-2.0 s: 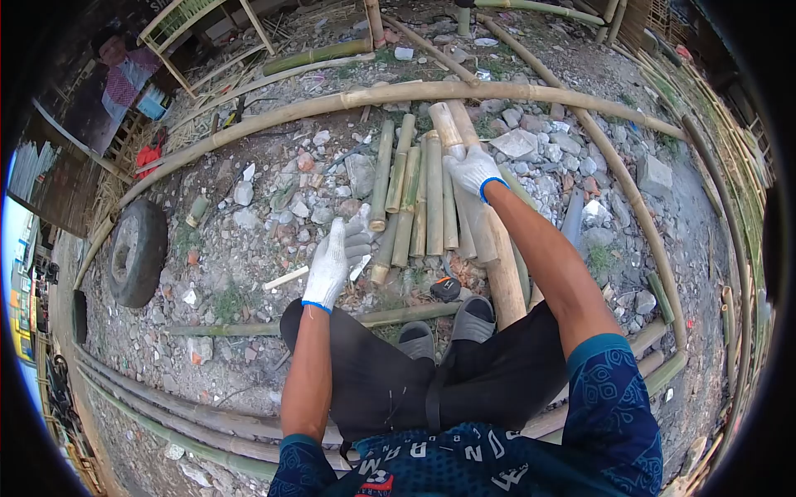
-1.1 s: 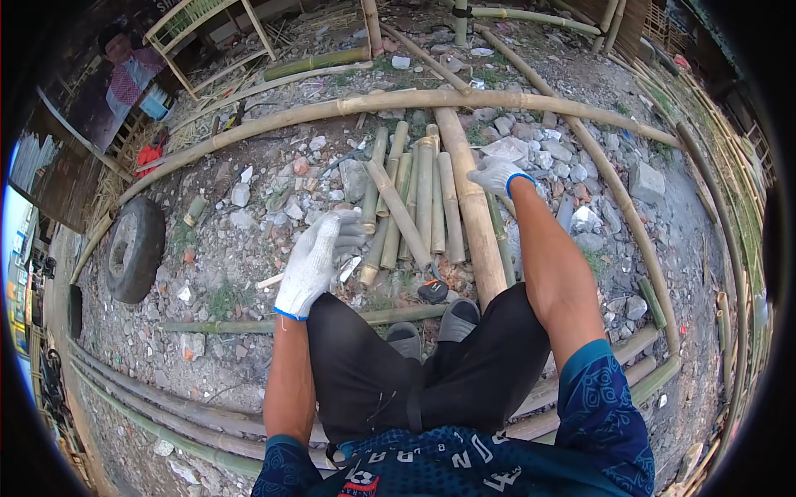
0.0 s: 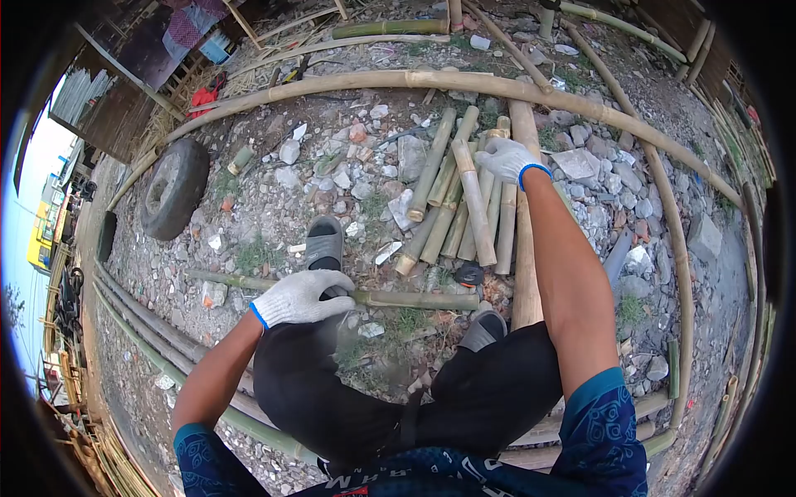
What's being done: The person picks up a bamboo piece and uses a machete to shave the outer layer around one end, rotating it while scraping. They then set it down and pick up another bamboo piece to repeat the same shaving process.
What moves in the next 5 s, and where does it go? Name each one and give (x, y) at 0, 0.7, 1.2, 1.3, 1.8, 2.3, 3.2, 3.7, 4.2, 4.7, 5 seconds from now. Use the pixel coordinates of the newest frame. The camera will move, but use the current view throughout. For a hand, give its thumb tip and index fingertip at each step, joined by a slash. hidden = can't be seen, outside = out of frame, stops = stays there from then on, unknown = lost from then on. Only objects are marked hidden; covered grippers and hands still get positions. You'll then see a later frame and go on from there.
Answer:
machete with curved black handle: (302, 66) (302, 66) (302, 66) (302, 66) (302, 66) (299, 68) (382, 66) (436, 153) (452, 174) stops
green bamboo piece with a node at one end: (432, 164) (432, 164) (432, 164) (432, 164) (432, 164) (432, 164) (432, 164) (432, 164) (432, 164) (429, 152) (392, 135)
pale tan bamboo piece: (475, 203) (457, 173) (460, 188) stops
left hand: (349, 303)/(349, 288) (396, 174)/(395, 169) (299, 136)/(285, 136) (296, 136)/(287, 140) (296, 134)/(292, 134) (298, 136)/(292, 131) (299, 136)/(294, 138) (302, 133)/(295, 136) (340, 157)/(340, 151) (335, 179)/(345, 168) (347, 161)/(363, 126)
right hand: (477, 156)/(491, 155) (442, 174)/(451, 144) (443, 174)/(452, 147) (446, 177)/(454, 149) (299, 77)/(299, 66) (291, 85)/(301, 84) (374, 50)/(382, 55) (424, 183)/(432, 182) (415, 208)/(426, 207) (386, 191)/(408, 202) (362, 135)/(362, 145)

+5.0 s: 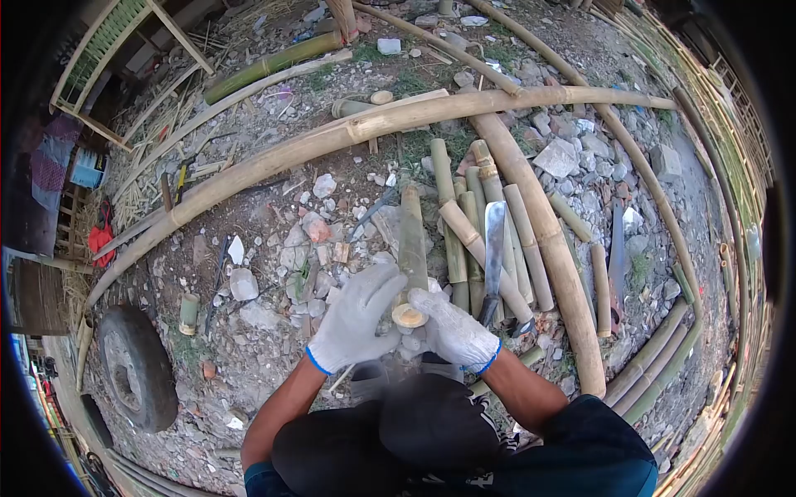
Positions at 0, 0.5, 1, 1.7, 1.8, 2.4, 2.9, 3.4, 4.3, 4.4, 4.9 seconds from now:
machete with curved black handle: (493, 258) (493, 255) (488, 271) (330, 256) (329, 260) (328, 270) (317, 268) (349, 257) (325, 265) (325, 267) (335, 262)
green bamboo piece with a node at one end: (412, 248) (389, 229) (359, 255) (376, 260) (374, 261) (377, 267) (373, 268) (370, 262) (376, 265) stops
left hand: (399, 328)/(400, 276) (390, 277)/(374, 235) (341, 300)/(311, 257) (354, 314)/(330, 293) (349, 312)/(327, 293) (358, 320)/(334, 301) (354, 318)/(331, 298) (345, 314)/(327, 293) (351, 320)/(329, 304) (351, 320)/(329, 306) (341, 315)/(325, 300)
right hand: (412, 294)/(396, 291) (462, 285)/(482, 275) (476, 303)/(484, 299) (384, 333)/(370, 289) (389, 333)/(372, 289) (389, 342)/(373, 294) (392, 342)/(377, 293) (392, 333)/(379, 285) (382, 343)/(367, 293) (388, 336)/(369, 291) (386, 339)/(371, 294)

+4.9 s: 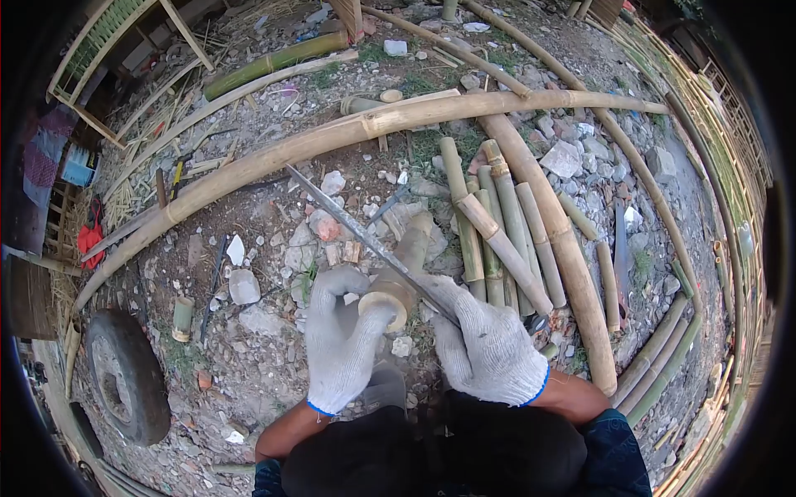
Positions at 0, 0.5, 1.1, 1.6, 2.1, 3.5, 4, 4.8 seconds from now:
machete with curved black handle: (377, 246) (367, 243) (374, 245) (375, 245) (355, 254) (355, 257) (402, 240) (392, 252)
left hand: (385, 306)/(363, 290) (387, 300)/(366, 283) (381, 302)/(356, 287) (374, 292)/(351, 284) (377, 303)/(356, 289) (389, 307)/(372, 290) (379, 308)/(362, 293) (380, 297)/(363, 287)
right hand: (440, 328)/(428, 277) (430, 320)/(419, 270) (431, 334)/(419, 272) (432, 323)/(421, 270) (427, 328)/(410, 274) (430, 334)/(416, 272) (443, 312)/(436, 265) (433, 313)/(424, 261)

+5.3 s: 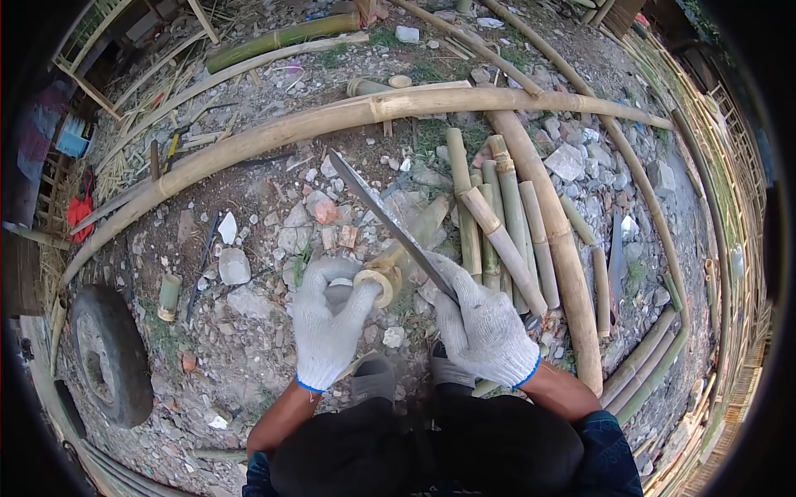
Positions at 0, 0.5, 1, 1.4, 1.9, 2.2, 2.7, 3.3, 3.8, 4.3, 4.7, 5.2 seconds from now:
machete with curved black handle: (396, 230) (407, 235) (391, 229) (414, 215) (385, 235) (402, 234) (402, 243) (386, 250) (387, 250) (403, 236) (382, 249) (417, 240)
green bamboo piece with a node at one end: (409, 246) (425, 243) (417, 244) (415, 247) (426, 248) (424, 252) (422, 250) (418, 253) (422, 251) (416, 252) (421, 252) (414, 252)
left hand: (372, 288)/(355, 275) (388, 289)/(371, 277) (378, 282)/(360, 272) (378, 286)/(365, 273) (403, 300)/(402, 285) (403, 305)/(396, 290) (394, 293)/(374, 286) (386, 299)/(372, 283) (392, 299)/(379, 283) (382, 296)/(374, 285) (398, 302)/(386, 286) (381, 296)/(370, 286)
right hand: (441, 307)/(437, 258) (448, 302)/(440, 251) (432, 308)/(429, 253) (450, 294)/(446, 244) (455, 318)/(443, 270) (454, 318)/(446, 266) (451, 305)/(443, 260) (439, 316)/(430, 266) (438, 321)/(431, 270) (443, 313)/(439, 266) (434, 325)/(427, 272) (445, 300)/(444, 257)

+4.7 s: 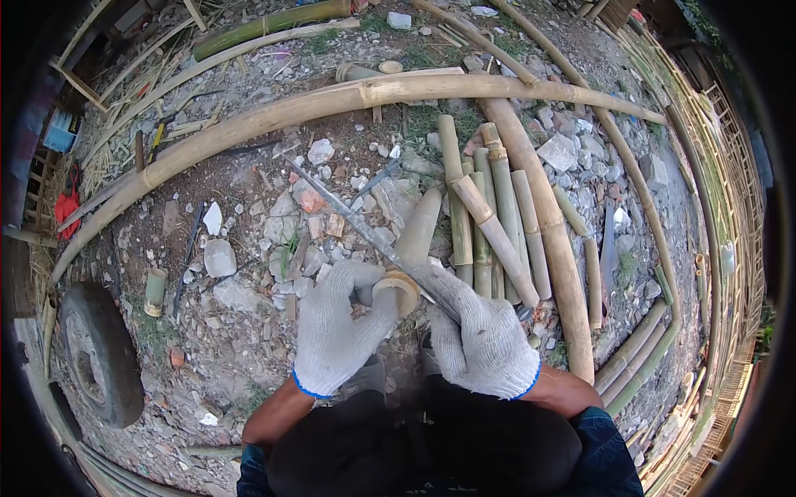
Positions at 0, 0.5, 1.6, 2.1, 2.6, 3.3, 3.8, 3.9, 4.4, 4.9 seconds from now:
machete with curved black handle: (373, 240) (409, 229) (371, 230) (373, 232) (373, 234) (363, 240) (367, 233) (366, 242) (380, 224) (370, 227)
green bamboo piece with a node at one end: (414, 242) (406, 243) (405, 242) (403, 235) (416, 232) (409, 235) (403, 238) (405, 236) (380, 235) (388, 239)
left hand: (390, 295)/(377, 278) (371, 289)/(359, 278) (373, 286)/(356, 274) (367, 278)/(352, 264) (383, 283)/(364, 270) (381, 288)/(361, 272) (377, 295)/(361, 276) (376, 293)/(360, 275) (355, 279)/(366, 289) (374, 286)/(364, 288)
right hand: (429, 320)/(421, 265) (439, 293)/(438, 248) (415, 299)/(414, 252) (421, 298)/(422, 240) (432, 299)/(423, 251) (428, 296)/(417, 248) (431, 301)/(423, 247) (425, 300)/(414, 254) (428, 288)/(419, 240) (425, 313)/(418, 257)

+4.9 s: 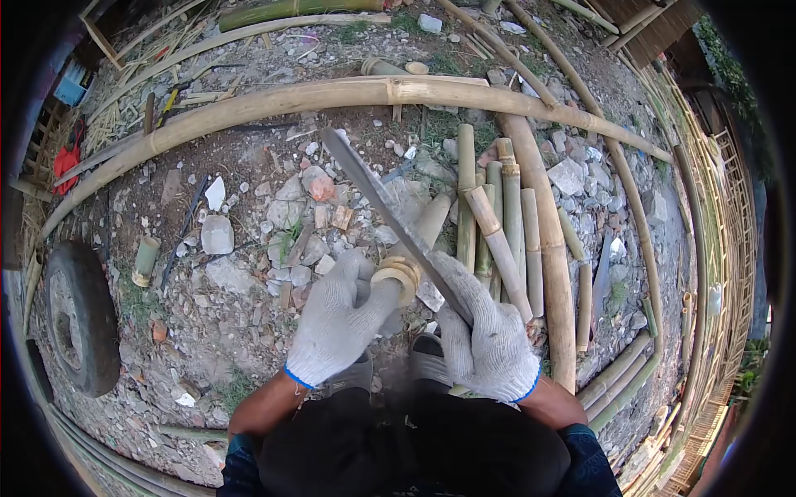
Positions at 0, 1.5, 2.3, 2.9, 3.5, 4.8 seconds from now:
machete with curved black handle: (398, 224) (404, 229) (393, 243) (462, 241) (530, 252) (499, 225)
green bamboo piece with a node at one end: (417, 239) (409, 243) (413, 249) (298, 209) (261, 177) (261, 177)
pale tan bamboo piece: (501, 253) (501, 253) (501, 253) (501, 253) (501, 253) (419, 209)
left hand: (391, 284)/(377, 284) (385, 290)/(372, 281) (385, 301)/(371, 287) (203, 272)/(223, 256) (307, 215)/(312, 207) (376, 238)/(355, 203)
right hand: (441, 316)/(444, 260) (447, 297)/(443, 249) (446, 292)/(438, 251) (465, 285)/(470, 266) (517, 275)/(516, 260) (490, 277)/(492, 262)

